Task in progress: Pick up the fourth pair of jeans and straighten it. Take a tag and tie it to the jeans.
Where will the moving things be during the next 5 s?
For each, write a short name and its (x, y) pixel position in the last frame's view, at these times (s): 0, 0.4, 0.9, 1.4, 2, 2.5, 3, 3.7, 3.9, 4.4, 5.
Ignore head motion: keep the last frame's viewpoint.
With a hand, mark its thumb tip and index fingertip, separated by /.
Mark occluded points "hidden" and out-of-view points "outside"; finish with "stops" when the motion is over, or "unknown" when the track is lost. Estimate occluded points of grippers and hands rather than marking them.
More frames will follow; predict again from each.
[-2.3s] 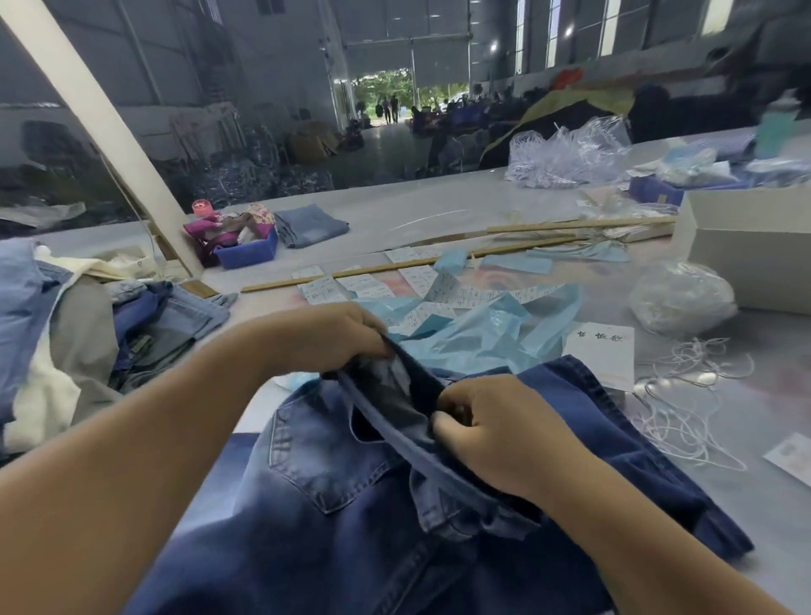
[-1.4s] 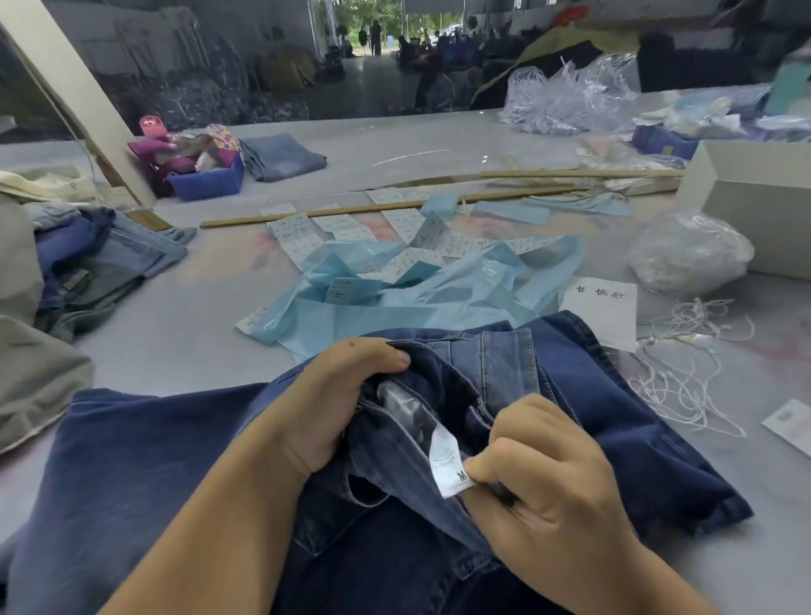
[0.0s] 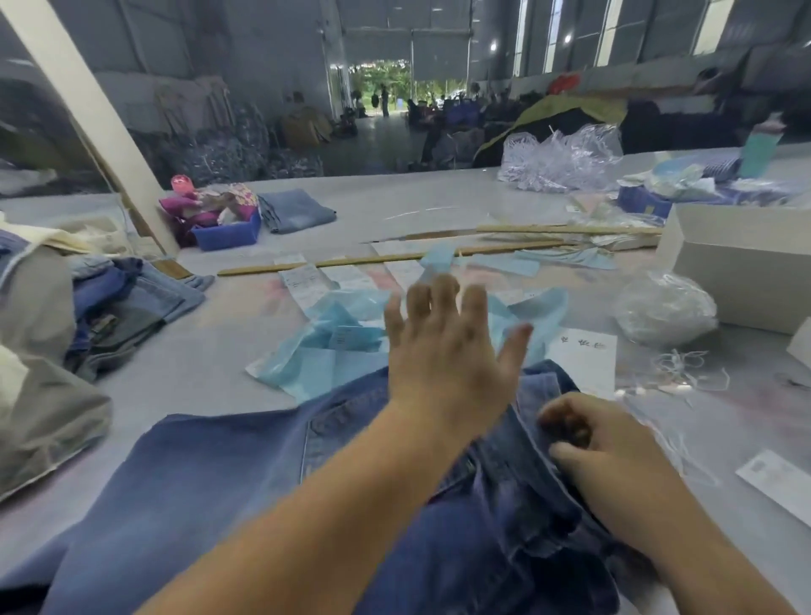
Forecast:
dark blue jeans: (367, 507) (337, 479) (366, 455) stops
light blue sticker backing sheet: (329, 368) (329, 368) (329, 368) (329, 368) (319, 374) (314, 368) (330, 374) (319, 386) (316, 394) (319, 395) (320, 405)
small white size sticker: hidden hidden hidden hidden hidden hidden (300, 322) (290, 318) (288, 320) (288, 313) (283, 316)
left hand: (519, 315)/(473, 298) (476, 373)/(441, 332) (352, 331)/(334, 338) (285, 365)/(251, 345) (291, 357)/(274, 348) (236, 334)/(238, 335) (273, 326)/(284, 337) (282, 323)/(297, 324) (279, 322)/(296, 320) (297, 333)/(292, 323) (286, 328)/(289, 335)
right hand: (556, 452)/(535, 431) (490, 483)/(491, 395) (338, 297)/(358, 255) (303, 366)/(310, 365) (307, 356)/(302, 342) (327, 339)/(329, 333) (356, 327)/(365, 315) (313, 312)/(341, 304) (298, 331)/(300, 332) (297, 335)/(297, 334) (298, 343)/(301, 343)

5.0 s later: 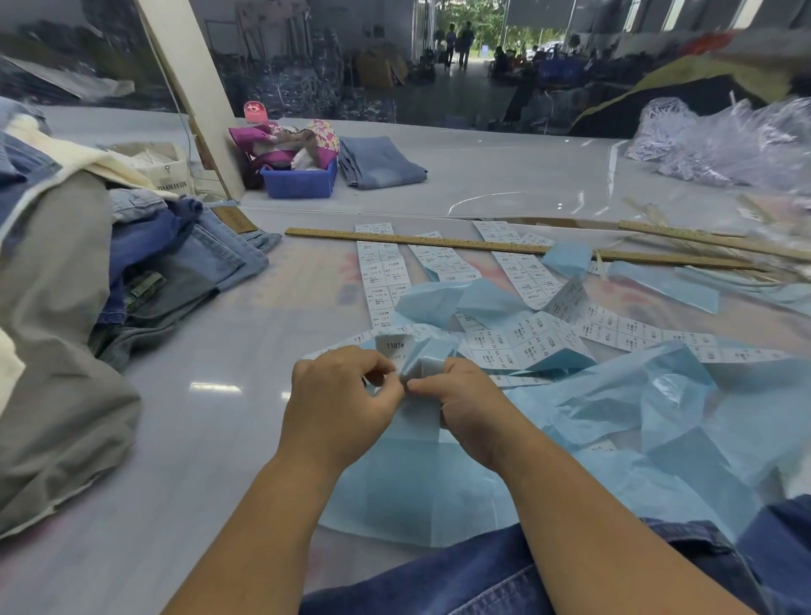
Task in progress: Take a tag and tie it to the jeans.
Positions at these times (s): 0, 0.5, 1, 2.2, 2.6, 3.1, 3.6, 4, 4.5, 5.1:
light blue sticker backing sheet: (408, 459) (410, 459) (410, 459) (419, 429) stops
small white size sticker: (393, 349) (389, 349) (390, 351) outside outside outside outside outside outside outside
left hand: (397, 371)/(397, 379) (403, 370)/(405, 390) (397, 368)/(404, 385) outside outside outside outside outside outside/(800, 466) outside/(810, 461)
right hand: (404, 386)/(402, 379) (408, 377)/(393, 367) (412, 374)/(399, 368) outside outside outside outside outside outside outside

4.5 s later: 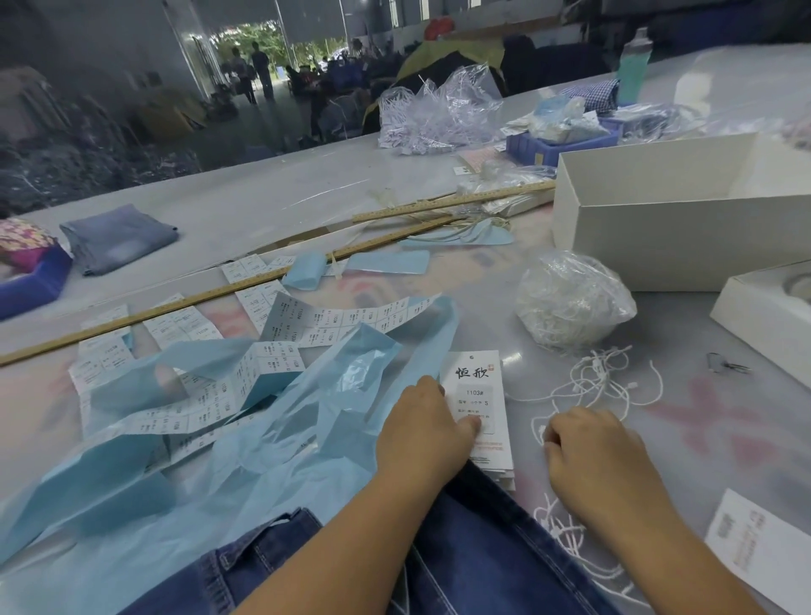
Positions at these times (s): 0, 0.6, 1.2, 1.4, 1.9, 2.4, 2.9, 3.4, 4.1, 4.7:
small white size sticker: (475, 408) (469, 404) (481, 392) (479, 392) (475, 383) (485, 380) (508, 492) outside outside outside
white paper hang tag: (478, 412) (472, 407) (485, 392) (488, 390) (480, 377) (487, 383) (509, 475) outside outside outside
white tag string: (547, 429) (552, 402) (546, 398) (546, 402) (551, 395) (565, 389) hidden hidden outside outside
left hand: (476, 410)/(441, 390) (458, 413)/(433, 387) (464, 390)/(453, 394) (461, 388)/(452, 390) (452, 384)/(441, 396) (467, 382)/(456, 314) (507, 442)/(486, 431) outside outside outside
right hand: (549, 434)/(543, 440) (552, 408)/(553, 400) (561, 402)/(545, 396) (549, 398)/(552, 397) (568, 392)/(548, 381) (569, 387)/(560, 377) (513, 432)/(482, 398) outside outside outside

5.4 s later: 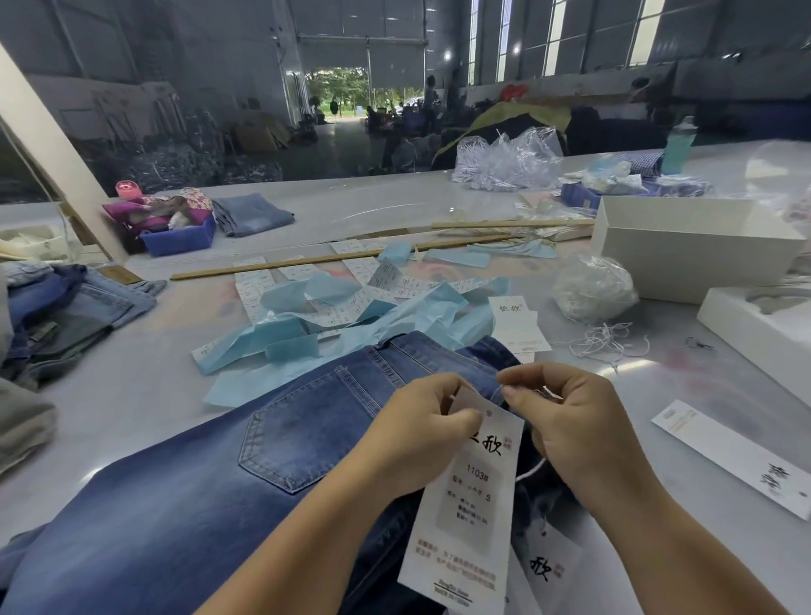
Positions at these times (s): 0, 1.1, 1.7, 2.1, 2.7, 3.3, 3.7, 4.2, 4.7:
small white size sticker: (473, 497) (464, 516) hidden hidden hidden hidden hidden hidden hidden
white paper hang tag: (470, 501) (462, 517) (515, 507) (576, 509) (557, 514) (582, 527) (609, 556) (580, 524) (536, 473)
white tag string: (532, 468) (518, 479) (525, 477) (519, 453) (512, 423) (511, 429) (492, 434) (507, 410) (456, 388)
left hand: (474, 409)/(482, 416) (484, 421)/(490, 426) (474, 398)/(474, 416) (487, 386)/(492, 409) (506, 435)/(477, 413) (486, 416)/(468, 418) (487, 410)/(471, 412) (499, 401)/(500, 402) (478, 384)/(501, 386)
right hand: (501, 386)/(496, 382) (473, 424)/(480, 420) (476, 389)/(485, 431) (483, 411)/(488, 437) (498, 410)/(494, 433) (492, 414)/(490, 435) (487, 446)/(494, 460) (503, 412)/(520, 442) (489, 403)/(481, 420)

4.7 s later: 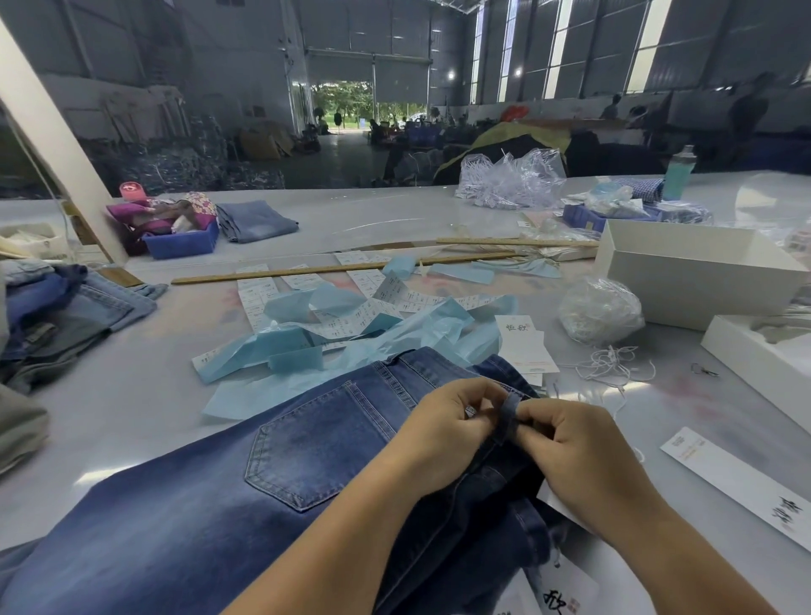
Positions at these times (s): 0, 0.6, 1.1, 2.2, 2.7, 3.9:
white paper hang tag: (558, 503) (549, 509) hidden (589, 534) (556, 517) (498, 513)
white tag string: (474, 411) hidden hidden (531, 431) (505, 397) (502, 405)
left hand: (495, 407)/(520, 411) (502, 413)/(510, 424) (505, 410)/(497, 424) (473, 380)/(486, 383) (487, 351)/(498, 362) (494, 395)/(502, 397)
right hand: (506, 427)/(501, 446) (513, 430)/(526, 459) (515, 435)/(510, 440) (538, 419)/(541, 422) (533, 435)/(537, 424) (508, 418)/(493, 401)

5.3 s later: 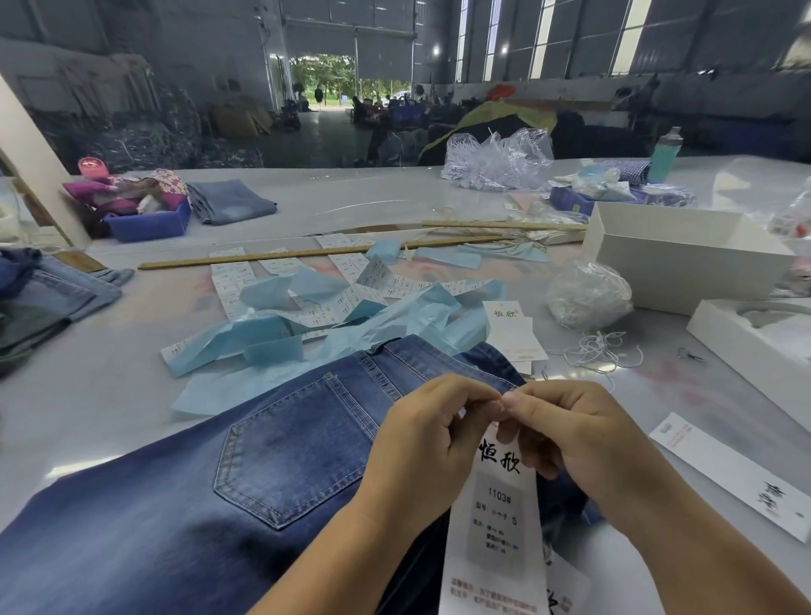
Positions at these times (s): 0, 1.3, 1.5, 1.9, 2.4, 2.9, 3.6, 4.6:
small white size sticker: (497, 526) (504, 532) (504, 535) (507, 535) (511, 535) (514, 540) stops
white paper hang tag: (495, 526) (504, 532) (504, 533) (507, 534) (512, 536) (515, 539) stops
white tag string: (503, 401) (504, 410) (507, 414) (504, 415) (509, 415) stops
left hand: (496, 402)/(499, 400) (506, 407)/(492, 421) (506, 407)/(493, 416) (499, 412)/(493, 420) (498, 416)/(499, 419) (505, 427)/(505, 424) (497, 424)/(502, 430) (491, 388)/(491, 408)
right hand: (500, 396)/(493, 429) (505, 396)/(507, 433) (508, 405)/(518, 439) (502, 398)/(495, 429) (509, 401)/(503, 434) (510, 408)/(509, 444) (514, 407)/(503, 430) (517, 399)/(511, 436)

